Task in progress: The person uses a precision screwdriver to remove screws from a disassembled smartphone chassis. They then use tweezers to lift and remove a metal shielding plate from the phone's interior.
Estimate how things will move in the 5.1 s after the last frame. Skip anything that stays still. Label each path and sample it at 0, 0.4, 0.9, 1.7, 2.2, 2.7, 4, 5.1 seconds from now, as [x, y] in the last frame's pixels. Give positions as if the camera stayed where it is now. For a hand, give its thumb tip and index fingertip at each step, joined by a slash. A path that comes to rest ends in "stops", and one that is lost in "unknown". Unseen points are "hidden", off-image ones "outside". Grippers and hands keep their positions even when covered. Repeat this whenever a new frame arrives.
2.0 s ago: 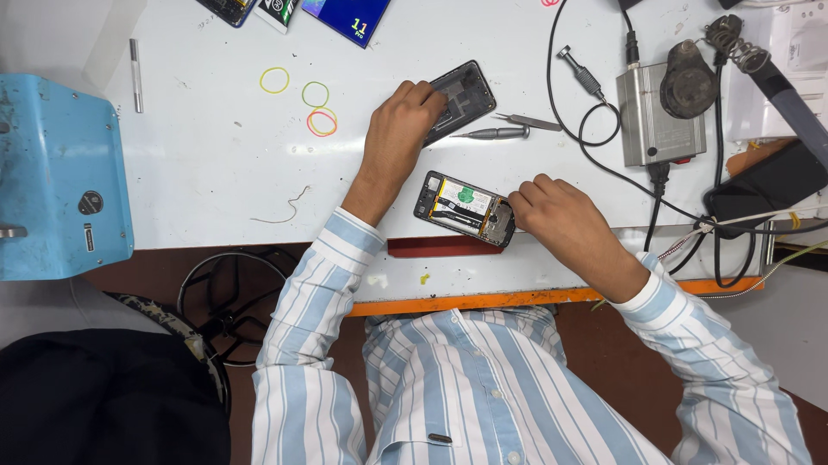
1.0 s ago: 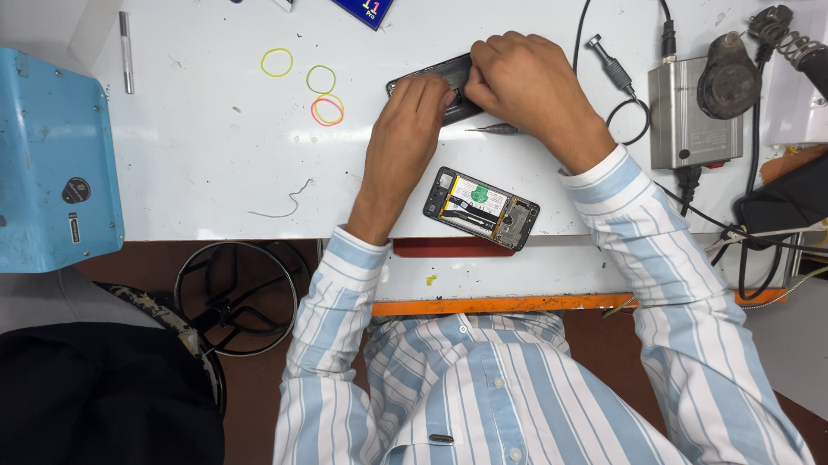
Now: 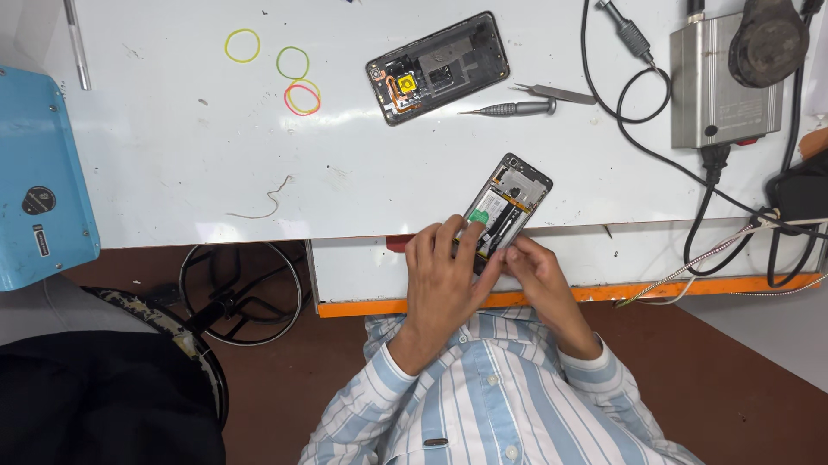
opened smartphone chassis with battery: [502, 211] [501, 234] [505, 233] [514, 230] stops
metal shielding plate: [520, 185] [505, 201] [507, 209] [515, 209] [523, 207] stops
left hand: [498, 256]/[476, 223] [478, 230]/[474, 209] [493, 236]/[487, 210] [506, 230]/[495, 212] [510, 229]/[500, 214] [512, 236]/[502, 214] [504, 225]/[498, 214] [506, 222]/[502, 213]
right hand: [510, 249]/[494, 246] [490, 252]/[489, 250] [492, 254]/[501, 258] [502, 254]/[511, 251] stops

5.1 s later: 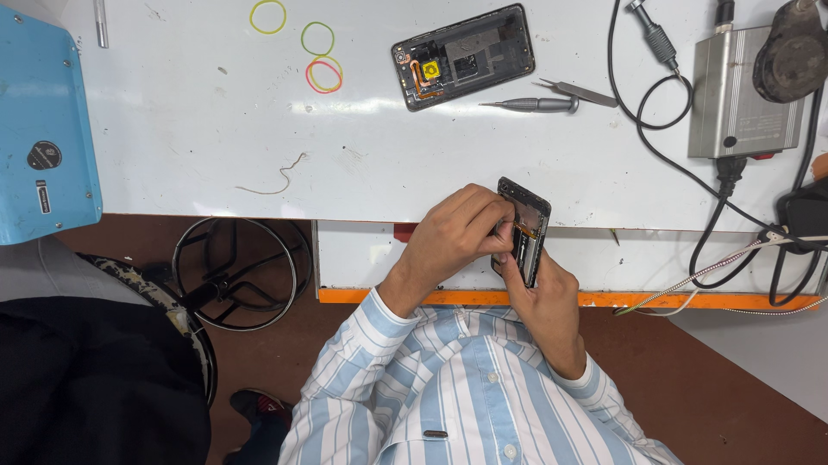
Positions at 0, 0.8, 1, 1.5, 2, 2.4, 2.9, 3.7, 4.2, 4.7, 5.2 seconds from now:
opened smartphone chassis with battery: [523, 232] [524, 236] [521, 233] [535, 228] [517, 224] [511, 223] [492, 228] [485, 235] [484, 228] stops
metal shielding plate: [527, 213] [526, 217] [524, 213] [544, 197] [527, 189] [530, 187] [501, 186] [504, 190] [492, 193] [508, 192] [498, 191]
left hand: [510, 223]/[506, 214] [510, 234]/[502, 220] [467, 172]/[465, 167] [445, 83]/[438, 79] [504, 204]/[511, 160] [495, 197]/[514, 164] [493, 200]/[509, 182] [481, 212]/[508, 190] [463, 209]/[478, 163] [476, 199]/[501, 173] [481, 197]/[493, 179]
right hand: [507, 256]/[512, 253] [509, 259]/[514, 257] [506, 255]/[512, 255] [518, 249]/[517, 249] [507, 244]/[505, 238] [498, 243]/[499, 238] [481, 246]/[481, 243] [473, 244]/[471, 238] [472, 244]/[466, 234] [489, 244]/[493, 247] [500, 211]/[510, 180]

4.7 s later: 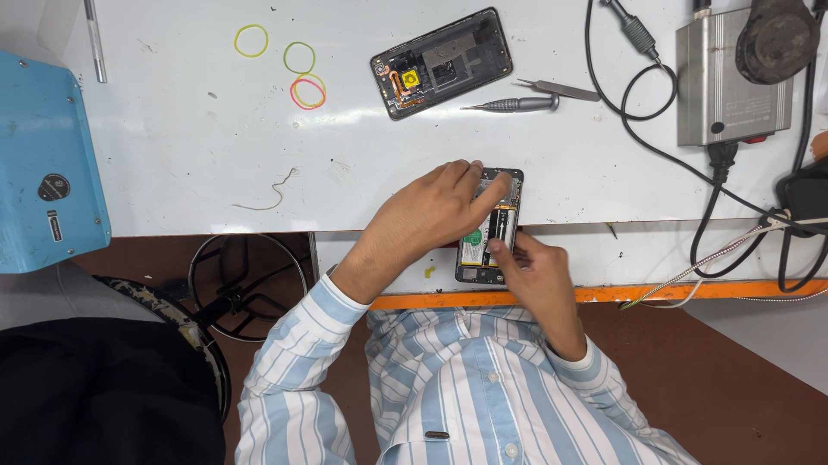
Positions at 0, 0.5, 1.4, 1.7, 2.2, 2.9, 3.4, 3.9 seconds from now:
opened smartphone chassis with battery: [489, 227] [486, 230] [480, 228] [482, 224] [483, 221] [484, 223] [477, 216] [477, 216]
metal shielding plate: [508, 191] [497, 191] [494, 186] [500, 185] [506, 188] [521, 158] [490, 53] [465, 56]
left hand: [476, 200]/[498, 173] [481, 198]/[492, 179] [492, 205]/[477, 160] [494, 207]/[475, 159] [494, 214]/[473, 166] [498, 214]/[476, 165] [476, 183]/[469, 162] [469, 178]/[470, 167]
right hand: [494, 244]/[498, 246] [501, 211]/[508, 179] [508, 202]/[511, 175] [517, 204]/[524, 181] [518, 204]/[528, 186] [553, 158]/[555, 146] [526, 44]/[526, 26] [535, 131]/[541, 120]

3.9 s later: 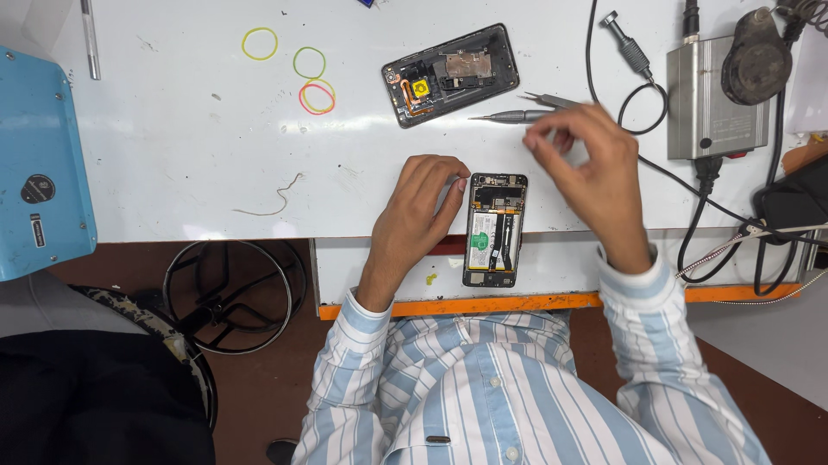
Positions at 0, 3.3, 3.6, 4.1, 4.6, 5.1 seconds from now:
opened smartphone chassis with battery: [494, 230] [494, 230] [489, 201] [482, 176] stops
right hand: [526, 142]/[532, 132] [513, 222]/[522, 211] [502, 267]/[516, 237] [483, 251]/[493, 225] [481, 245]/[488, 209] [482, 247]/[483, 202]

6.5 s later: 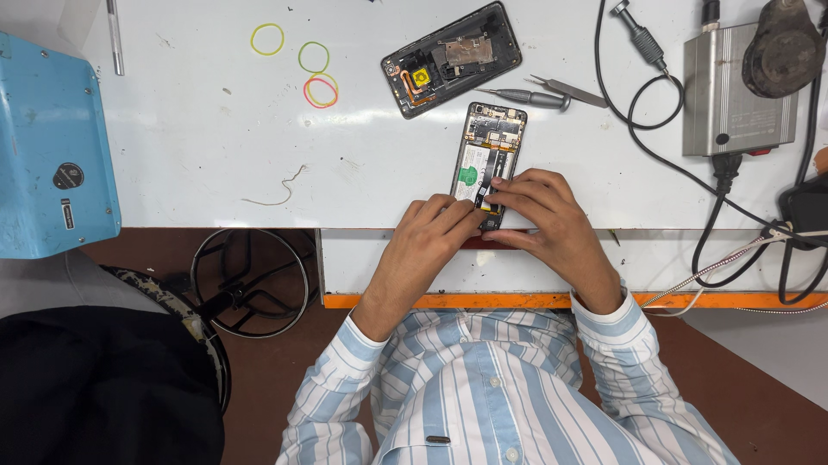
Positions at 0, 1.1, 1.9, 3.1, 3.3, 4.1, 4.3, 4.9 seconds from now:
opened smartphone chassis with battery: [486, 165] [495, 168] [491, 206] [532, 221] [534, 218] [525, 225] [528, 229] [524, 237]
left hand: [466, 239]/[480, 215] [473, 237]/[475, 212] [457, 256]/[446, 189] [477, 218]/[478, 164] [479, 212]/[480, 165] [487, 217]/[482, 154] [485, 217]/[485, 156] [483, 208]/[483, 170]
right hand: [490, 242]/[490, 199] [488, 249]/[494, 205] [520, 217]/[549, 172] [547, 248]/[575, 216] [548, 248]/[576, 216] [524, 259]/[561, 227] [524, 263]/[563, 231] [525, 270]/[561, 242]

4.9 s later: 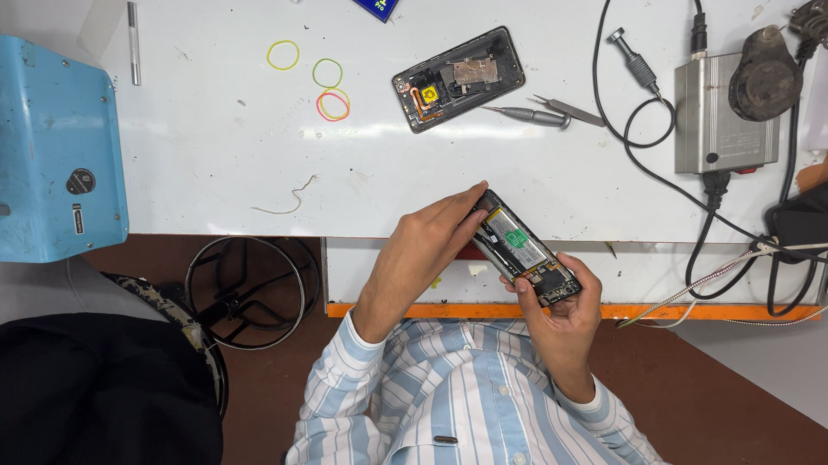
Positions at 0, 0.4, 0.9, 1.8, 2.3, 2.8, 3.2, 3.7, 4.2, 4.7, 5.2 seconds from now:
opened smartphone chassis with battery: [523, 249] [515, 253] [510, 254] [505, 256] [494, 244] [487, 250] [497, 256] [491, 254] [481, 257] [481, 253] [486, 251]
metal tweezers: [571, 111] [571, 111] [571, 111] [571, 111] [571, 111] [568, 109] [622, 117] [575, 227] [571, 233] [557, 239] [560, 237]
left hand: [483, 220]/[483, 183] [480, 221]/[478, 188] [475, 223]/[477, 194] [483, 230]/[476, 184] [421, 209]/[487, 170] [440, 182]/[525, 178] [451, 183]/[539, 181] [451, 185]/[539, 191] [449, 187]/[533, 198] [446, 185]/[526, 196] [457, 189]/[530, 197]
right hand: [522, 282]/[558, 254] [518, 286]/[552, 258] [516, 288]/[547, 259] [502, 288]/[537, 264] [513, 281]/[528, 245] [581, 127]/[591, 100] [620, 126]/[626, 121] [559, 220]/[565, 211] [555, 232]/[566, 218] [544, 240]/[556, 228] [545, 237]/[557, 226]

